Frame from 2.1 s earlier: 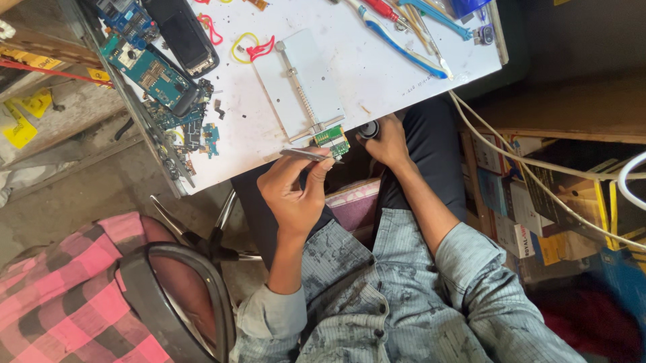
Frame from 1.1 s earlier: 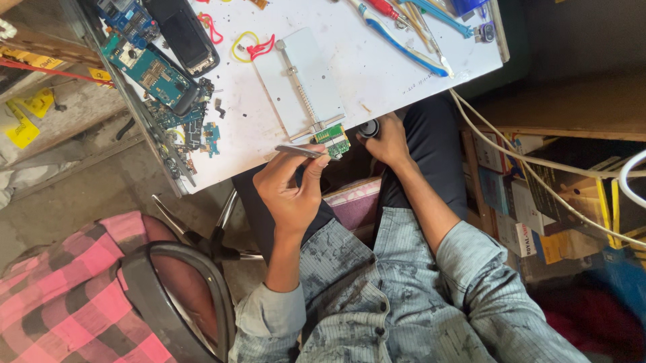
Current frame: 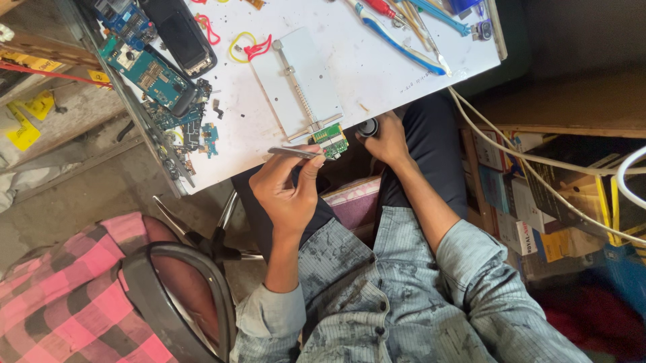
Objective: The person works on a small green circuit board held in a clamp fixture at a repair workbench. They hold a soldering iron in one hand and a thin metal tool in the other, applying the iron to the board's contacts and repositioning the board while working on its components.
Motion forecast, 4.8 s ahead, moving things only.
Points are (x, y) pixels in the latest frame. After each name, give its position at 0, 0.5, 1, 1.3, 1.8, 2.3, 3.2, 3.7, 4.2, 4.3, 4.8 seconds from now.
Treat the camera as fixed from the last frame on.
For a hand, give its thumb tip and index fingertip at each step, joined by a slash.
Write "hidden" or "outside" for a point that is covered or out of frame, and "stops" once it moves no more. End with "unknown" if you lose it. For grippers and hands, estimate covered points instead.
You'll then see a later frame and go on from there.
metal tweezers: (296, 152) (301, 156) (301, 157) (300, 157) (283, 169) (287, 185) (292, 180) stops
left hand: (320, 154)/(313, 148) (324, 157)/(316, 149) (324, 157)/(316, 148) (322, 158)/(314, 148) (303, 171)/(293, 159) (307, 182)/(295, 175) (312, 174)/(301, 165) stops

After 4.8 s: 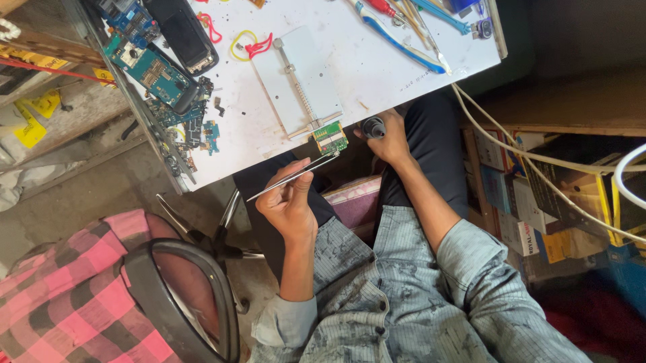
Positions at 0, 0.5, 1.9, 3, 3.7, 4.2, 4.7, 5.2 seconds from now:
black hot-air soldering handpiece: (373, 127) (373, 127) (372, 127) (373, 128) (373, 128) (367, 131) (363, 135) (362, 136)
right hand: (355, 131)/(363, 114) (356, 131)/(362, 112) (355, 132)/(361, 114) (356, 132)/(361, 110) (355, 132)/(360, 112) (354, 135)/(359, 124) (356, 139)/(354, 124) (356, 141)/(352, 124)

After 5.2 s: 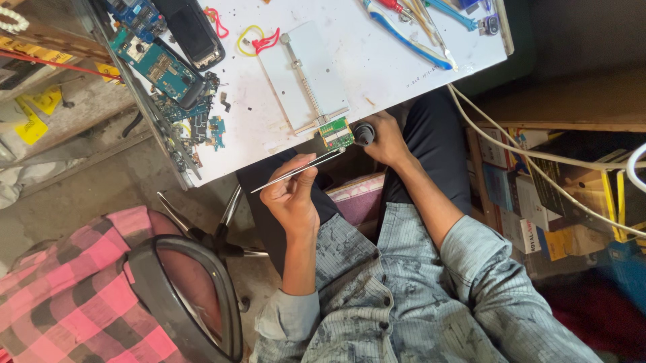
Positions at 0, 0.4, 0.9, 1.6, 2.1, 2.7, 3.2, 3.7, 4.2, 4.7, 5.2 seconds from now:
black hot-air soldering handpiece: (364, 134) (364, 134) (364, 134) (363, 135) (364, 134) (364, 134) (364, 134) (363, 134) (358, 138) (351, 138) (353, 138)

